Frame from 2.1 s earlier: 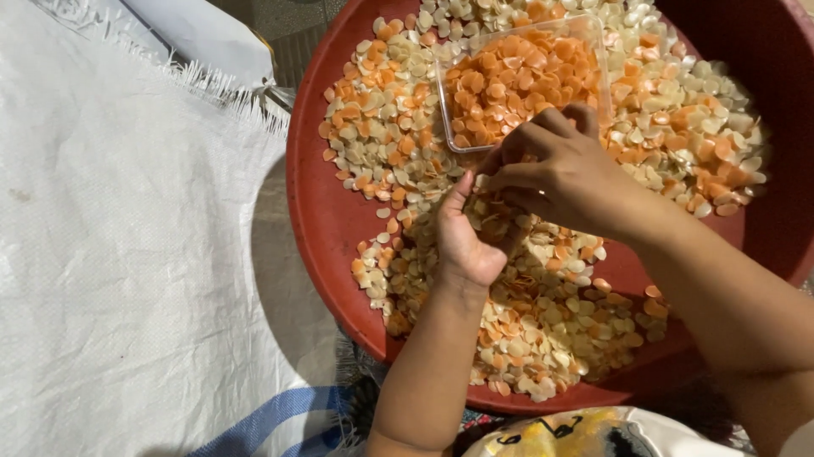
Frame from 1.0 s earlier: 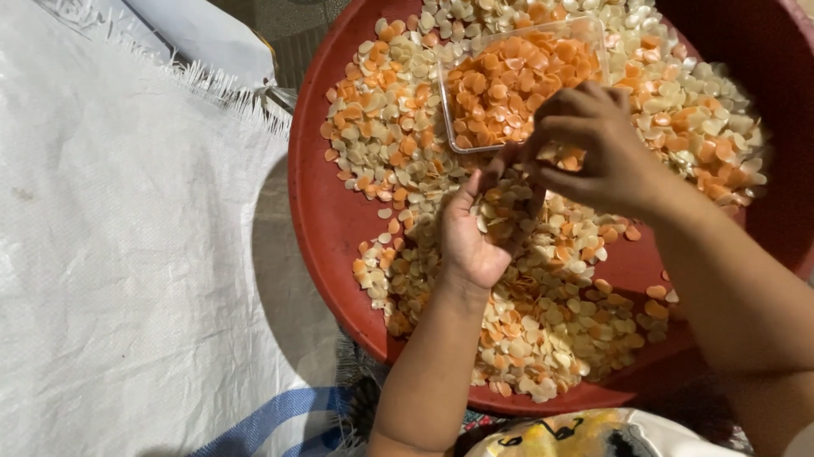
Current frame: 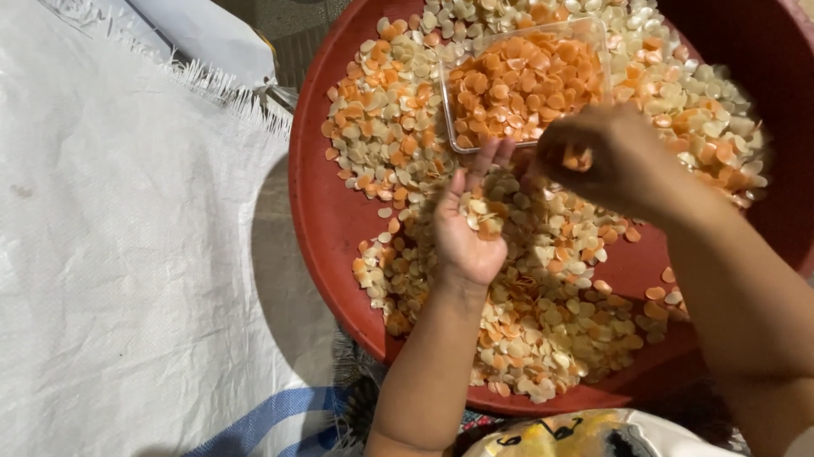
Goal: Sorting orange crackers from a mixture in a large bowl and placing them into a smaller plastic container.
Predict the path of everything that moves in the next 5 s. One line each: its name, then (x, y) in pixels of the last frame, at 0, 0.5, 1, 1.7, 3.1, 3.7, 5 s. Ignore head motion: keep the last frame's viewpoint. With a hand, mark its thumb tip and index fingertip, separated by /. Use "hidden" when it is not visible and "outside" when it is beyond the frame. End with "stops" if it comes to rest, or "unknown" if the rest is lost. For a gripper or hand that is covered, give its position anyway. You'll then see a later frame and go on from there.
left hand: (456, 169)/(491, 140) (444, 176)/(477, 136) (471, 175)/(517, 162) (468, 172)/(509, 155) (457, 169)/(493, 143) (458, 170)/(497, 142) (457, 164)/(489, 138)
right hand: (537, 161)/(538, 166) (523, 201)/(513, 176) (508, 206)/(487, 182) (556, 120)/(549, 102) (580, 91)/(592, 94) (500, 237)/(490, 224) (528, 183)/(515, 166)

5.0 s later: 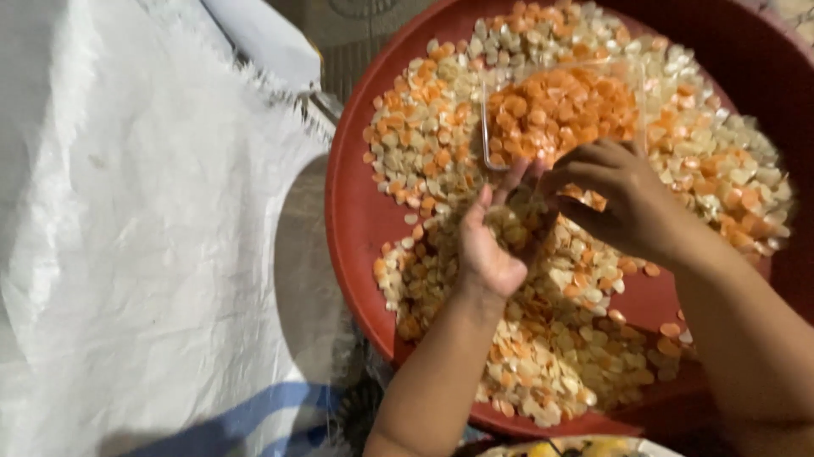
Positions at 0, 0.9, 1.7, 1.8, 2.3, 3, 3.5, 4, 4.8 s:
handful of mixed cream and orange crackers: (515, 223) (509, 231) (506, 226) (507, 225) (504, 244) (514, 237) (516, 238) (524, 242) (506, 242)
left hand: (488, 181)/(523, 160) (485, 192)/(520, 161) (477, 188)/(516, 156) (477, 189)/(516, 158) (491, 201)/(523, 170) (486, 188)/(516, 173) (496, 201)/(535, 170) (503, 205)/(535, 180) (494, 203)/(530, 179)
right hand: (555, 206)/(545, 189) (525, 247)/(539, 235) (530, 249)/(534, 240) (522, 256)/(523, 243) (503, 252)/(519, 248) (599, 145)/(595, 125) (541, 248)/(537, 234) (555, 218)/(563, 221) (526, 250)/(531, 241)

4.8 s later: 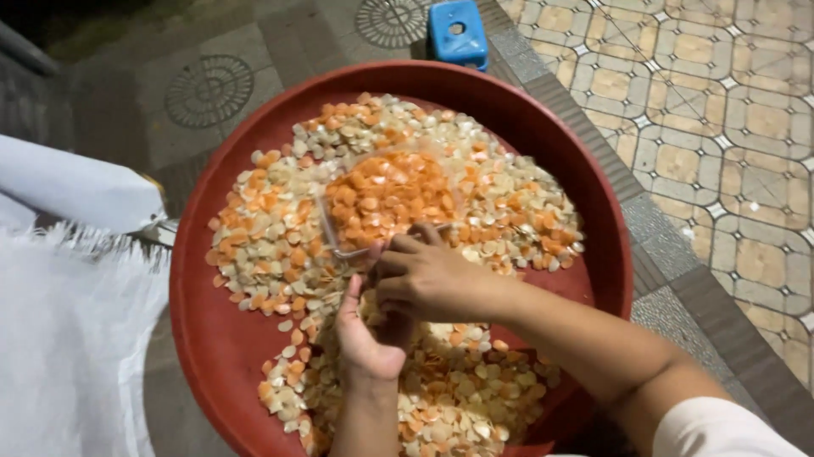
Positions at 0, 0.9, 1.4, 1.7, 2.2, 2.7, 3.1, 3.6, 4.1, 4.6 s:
left hand: (354, 276)/(376, 246) (350, 268)/(372, 238) (341, 270)/(362, 239) (339, 270)/(361, 238) (334, 269)/(360, 244) (341, 267)/(383, 242) (340, 268)/(386, 238) (344, 265)/(388, 250) (343, 266)/(383, 239) (345, 266)/(386, 240)
right hand: (388, 314)/(389, 304) (416, 214)/(410, 210) (380, 301)/(375, 284) (379, 302)/(375, 288) (404, 215)/(406, 219) (379, 312)/(374, 305) (376, 302)/(362, 292) (385, 284)/(375, 283) (372, 298)/(367, 285) (374, 303)/(363, 285)

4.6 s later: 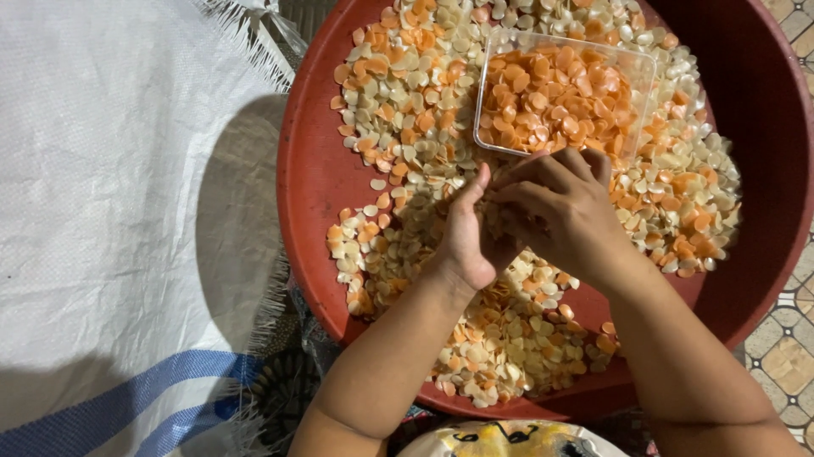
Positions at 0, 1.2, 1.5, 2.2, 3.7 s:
left hand: (482, 165)/(544, 159) (477, 162)/(539, 151) (474, 161)/(537, 150) (478, 169)/(502, 167) (479, 168)/(528, 152)
right hand: (496, 219)/(498, 195) (514, 216)/(515, 205) (507, 239)/(505, 225) (585, 170)/(571, 176) (507, 232)/(506, 210)

